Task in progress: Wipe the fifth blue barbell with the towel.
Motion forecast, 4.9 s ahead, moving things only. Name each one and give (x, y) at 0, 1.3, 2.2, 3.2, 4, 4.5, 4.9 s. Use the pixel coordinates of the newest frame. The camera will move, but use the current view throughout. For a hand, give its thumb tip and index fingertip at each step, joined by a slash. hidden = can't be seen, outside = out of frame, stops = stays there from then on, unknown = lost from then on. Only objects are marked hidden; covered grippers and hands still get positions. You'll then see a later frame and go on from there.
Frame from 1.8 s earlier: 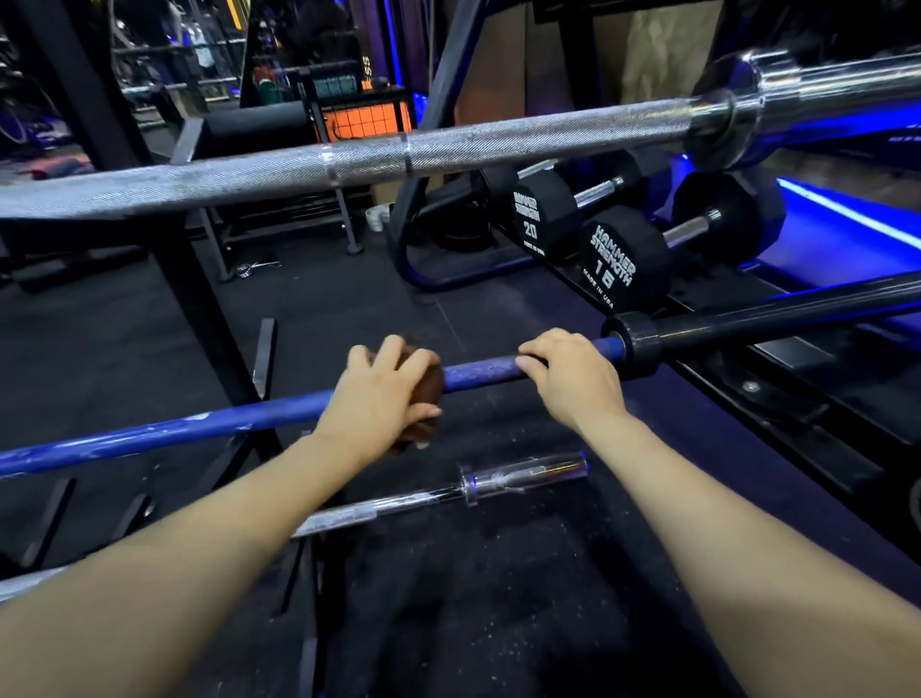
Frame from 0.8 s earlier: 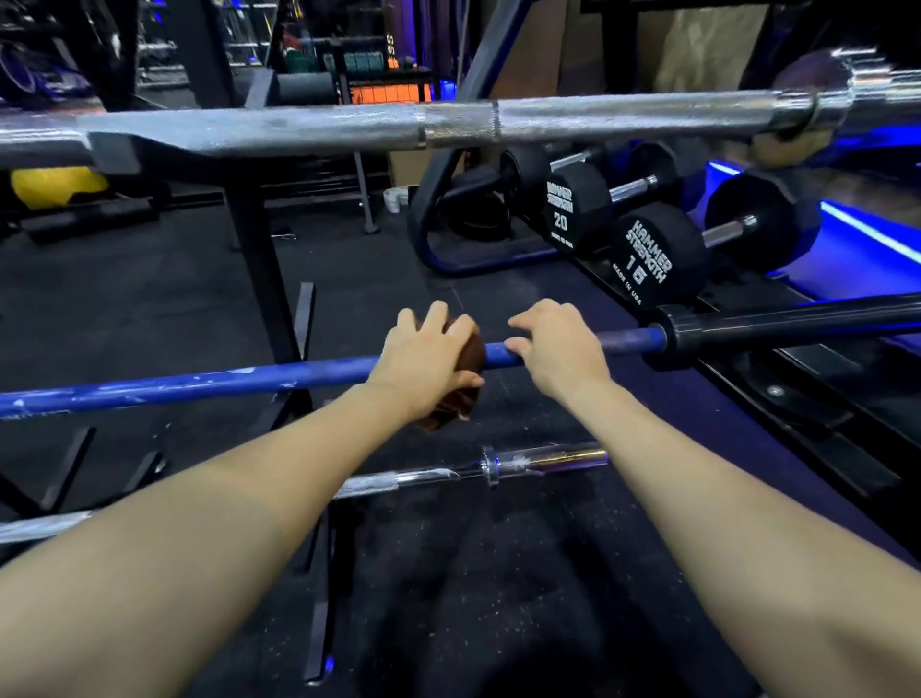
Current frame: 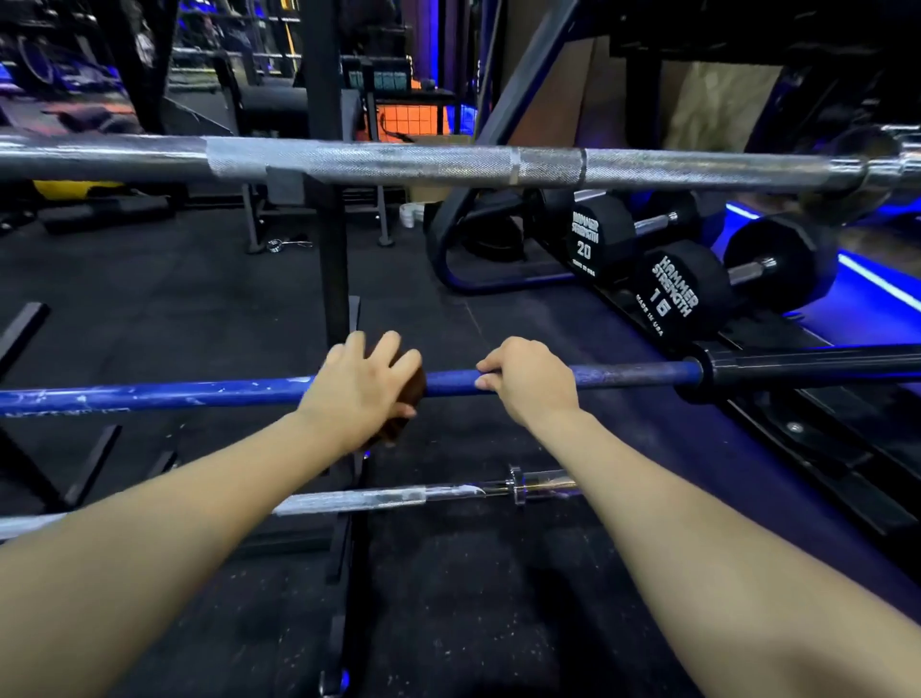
brown towel: (407, 391) (342, 385) (326, 388) (360, 395) (290, 391) (327, 385) (327, 385)
left hand: (404, 427)/(390, 373) (351, 391)/(344, 344) (332, 388)/(315, 353) (361, 412)/(351, 379) (301, 417)/(280, 389) (339, 412)/(320, 387) (341, 414)/(316, 387)
right hand: (481, 374)/(480, 370) (477, 376)/(477, 367) (446, 377)/(447, 355) (408, 378)/(408, 371) stops

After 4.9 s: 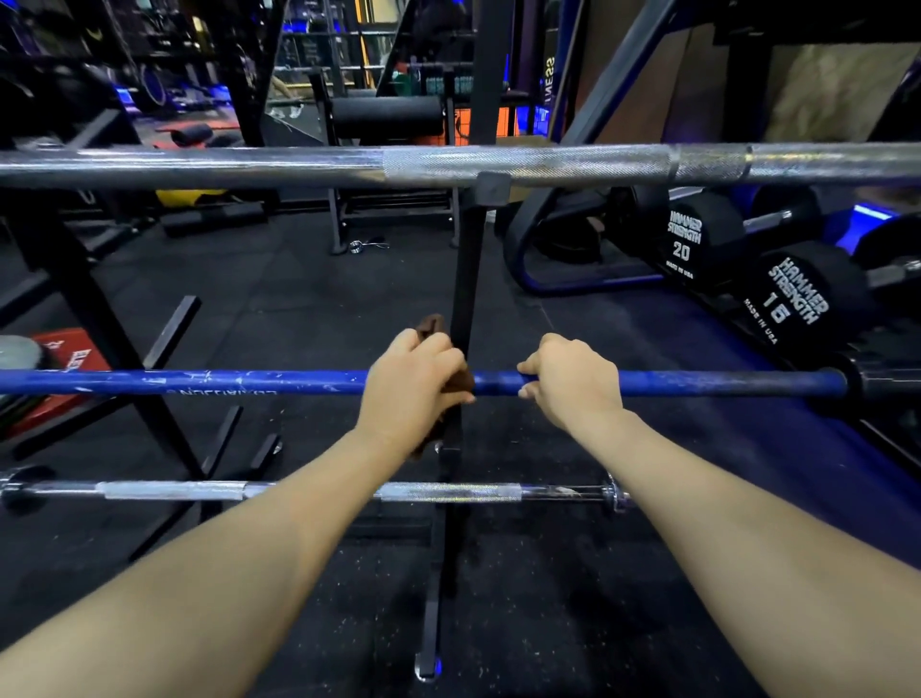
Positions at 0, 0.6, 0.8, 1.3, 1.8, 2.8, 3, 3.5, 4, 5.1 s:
brown towel: (452, 380) (407, 396) (405, 395) (352, 393) (364, 396) (275, 393) (334, 388) (271, 388) (240, 381) (247, 386)
left hand: (462, 409)/(444, 382) (432, 370)/(398, 351) (426, 390)/(400, 345) (368, 384)/(360, 347) (378, 385)/(388, 343) (288, 382)/(294, 347) (346, 384)/(344, 351) (279, 386)/(277, 353) (241, 392)/(242, 341) (251, 392)/(257, 345)
right hand: (523, 382)/(525, 366) (526, 380)/(523, 369) (526, 380)/(525, 366) (523, 386)/(524, 372) (447, 397)/(460, 381) (379, 382)/(390, 365) (388, 380)/(393, 358) (389, 382)/(397, 368) (392, 385)/(399, 362) (322, 374)/(331, 360)

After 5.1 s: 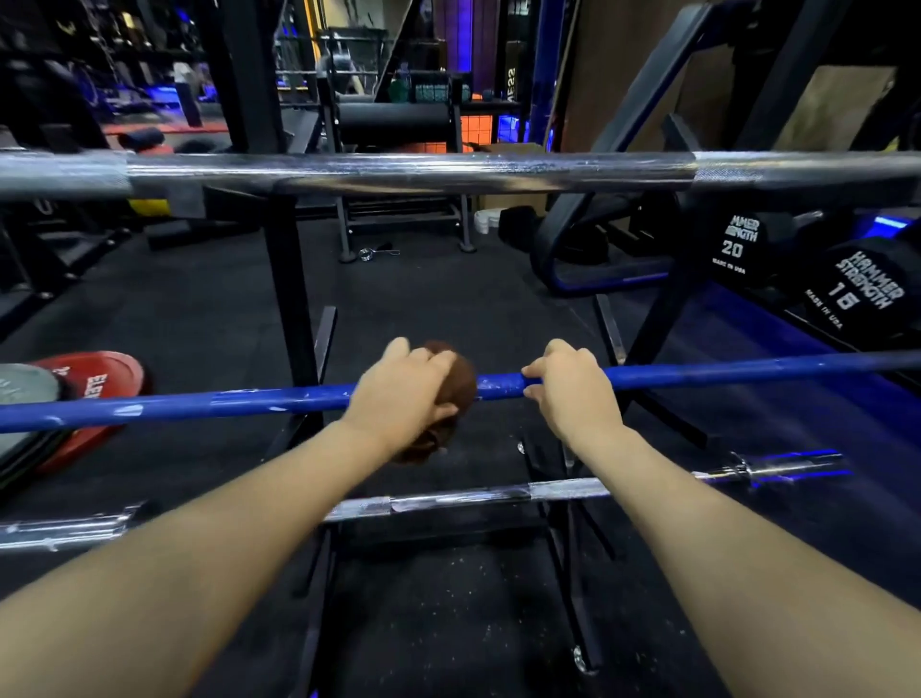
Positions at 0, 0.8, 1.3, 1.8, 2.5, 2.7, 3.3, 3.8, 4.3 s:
brown towel: (450, 394) (380, 411) (357, 412) (412, 400) (291, 410) (191, 422) (233, 404) (222, 436) (279, 408)
left hand: (461, 399)/(451, 352) (397, 405)/(376, 358) (377, 406)/(367, 358) (420, 410)/(413, 357) (289, 394)/(293, 368) (209, 405)/(219, 369) (171, 453)/(222, 408) (179, 452)/(229, 437) (274, 420)/(278, 375)
right hand: (531, 377)/(525, 363) (531, 377)/(531, 378) (531, 379)/(532, 374) (533, 380)/(525, 389) (405, 393)/(400, 385) (404, 393)/(399, 390) (399, 385)/(401, 380) (387, 383)/(385, 395) (386, 385)/(388, 395)

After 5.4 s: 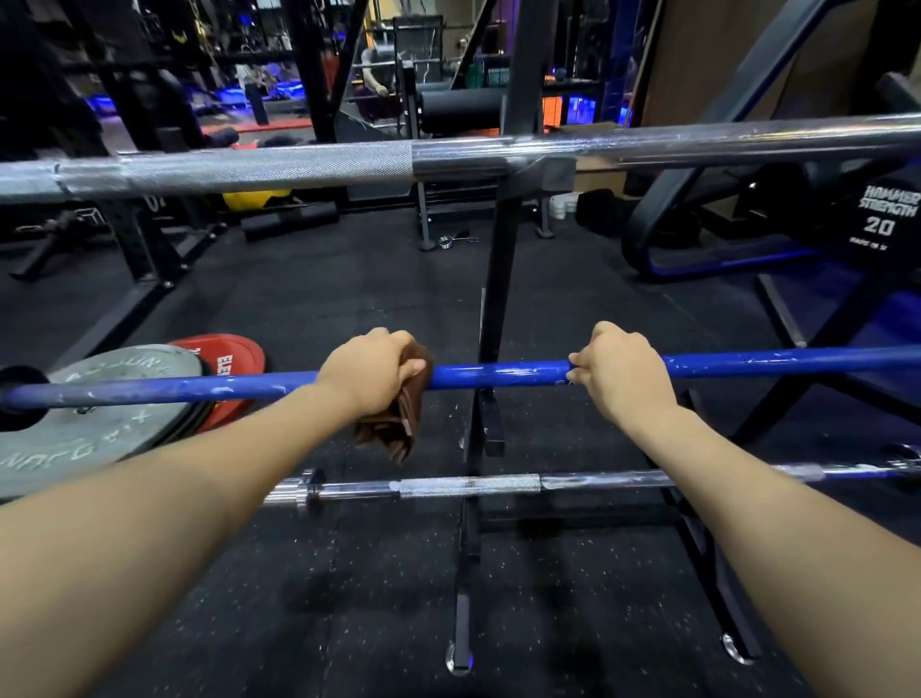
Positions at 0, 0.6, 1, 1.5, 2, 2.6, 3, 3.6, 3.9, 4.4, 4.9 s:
brown towel: (404, 399) (389, 393) (419, 380) (417, 375) (407, 369) (388, 374) (321, 385) (318, 383) (342, 385) (341, 370) (298, 380)
left hand: (420, 358)/(408, 346) (393, 380)/(380, 355) (422, 387)/(418, 339) (423, 400)/(418, 350) (415, 382)/(417, 344) (393, 382)/(395, 342) (324, 381)/(322, 359) (320, 385)/(317, 362) (338, 390)/(349, 349) (337, 402)/(347, 371) (275, 410)/(306, 376)
right hand: (572, 366)/(586, 379) (572, 366)/(575, 360) (514, 369)/(512, 352) (460, 369)/(458, 358) (452, 369)/(456, 360) (454, 370)/(457, 359) (452, 369)/(454, 359) (459, 370)/(452, 360) (451, 374)/(456, 362) (410, 384)/(408, 367) (419, 372)/(416, 356)

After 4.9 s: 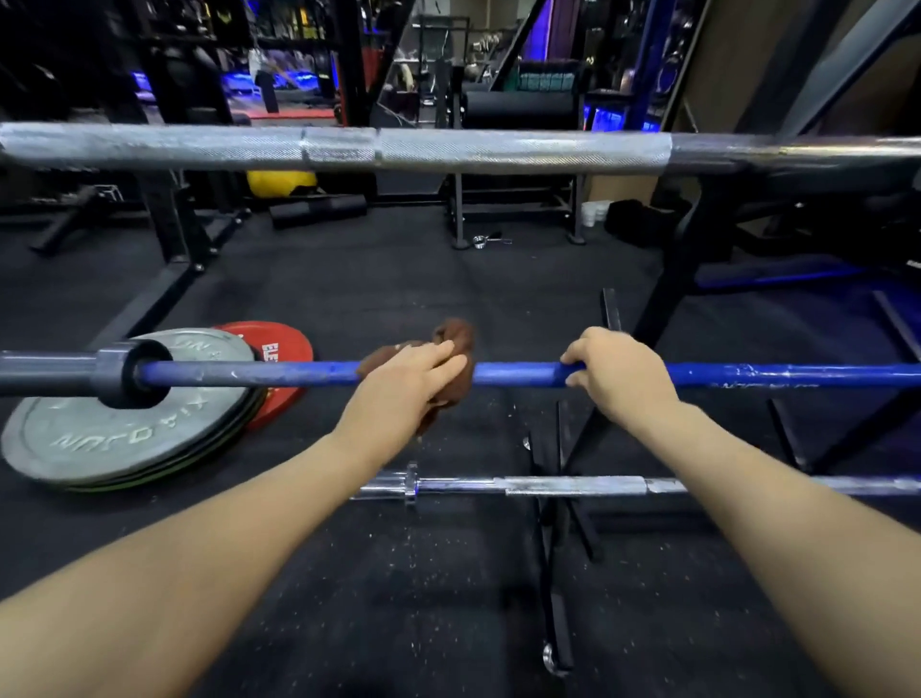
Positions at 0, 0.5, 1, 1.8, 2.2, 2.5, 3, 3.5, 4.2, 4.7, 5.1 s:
brown towel: (448, 371) (422, 373) (489, 369) (506, 379) (545, 402) (499, 394) (516, 386) (493, 385) (435, 380) (427, 380) (448, 377)
left hand: (423, 401)/(455, 368) (405, 394)/(441, 370) (472, 402)/(508, 378) (513, 385)/(525, 348) (566, 354)/(554, 343) (508, 348)/(519, 312) (517, 406)/(522, 338) (458, 398)/(501, 350) (400, 400)/(430, 354) (393, 391)/(423, 353) (423, 391)/(441, 360)
right hand: (572, 370)/(561, 354) (576, 371)/(567, 353) (597, 381)/(589, 356) (594, 380)/(594, 357) (597, 382)/(597, 358) (592, 380)/(592, 358) (594, 378)/(594, 357) (603, 379)/(596, 355) (604, 384)/(598, 360) (510, 367)/(503, 357) (512, 373)/(500, 363)

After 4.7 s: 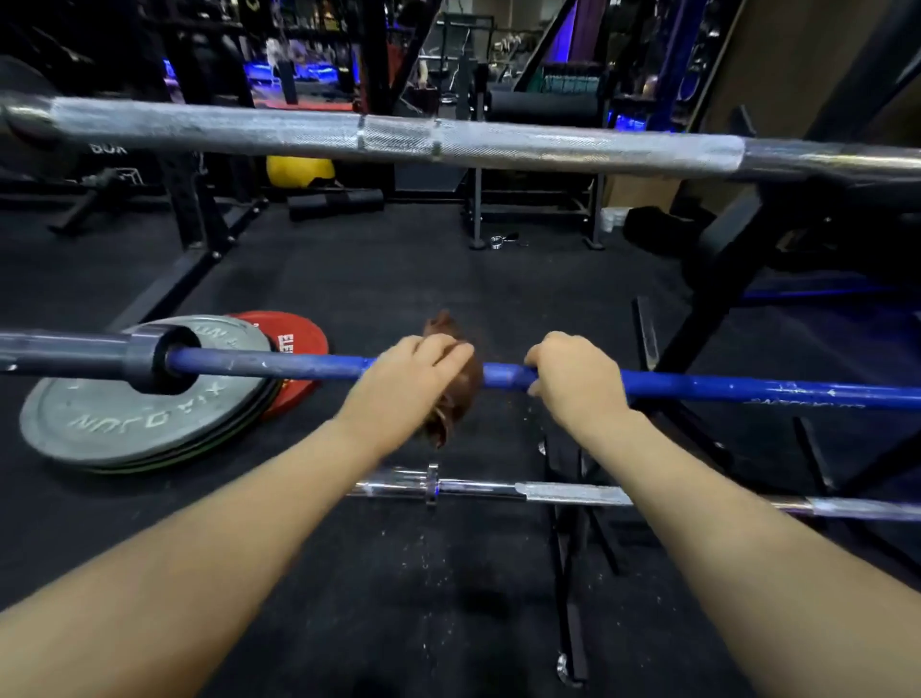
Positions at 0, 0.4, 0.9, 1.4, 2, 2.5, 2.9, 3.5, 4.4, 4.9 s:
brown towel: (456, 380) (477, 378) (412, 380) (395, 379) (411, 374) (406, 362) (415, 380) (399, 397) (506, 373) (516, 357)
left hand: (421, 389)/(453, 352) (452, 391)/(470, 359) (390, 386)/(400, 344) (384, 394)/(402, 345) (433, 413)/(409, 349) (423, 400)/(406, 358) (428, 313)/(410, 327) (399, 339)/(377, 350) (516, 398)/(502, 356) (525, 405)/(518, 368)
right hand: (542, 371)/(533, 360) (543, 377)/(531, 366) (533, 378)/(530, 364) (531, 377)/(527, 359) (531, 377)/(525, 359) (530, 378)/(525, 356) (528, 376)/(524, 359) (528, 379)/(527, 361) (559, 389)/(555, 366) (570, 386)/(564, 368)

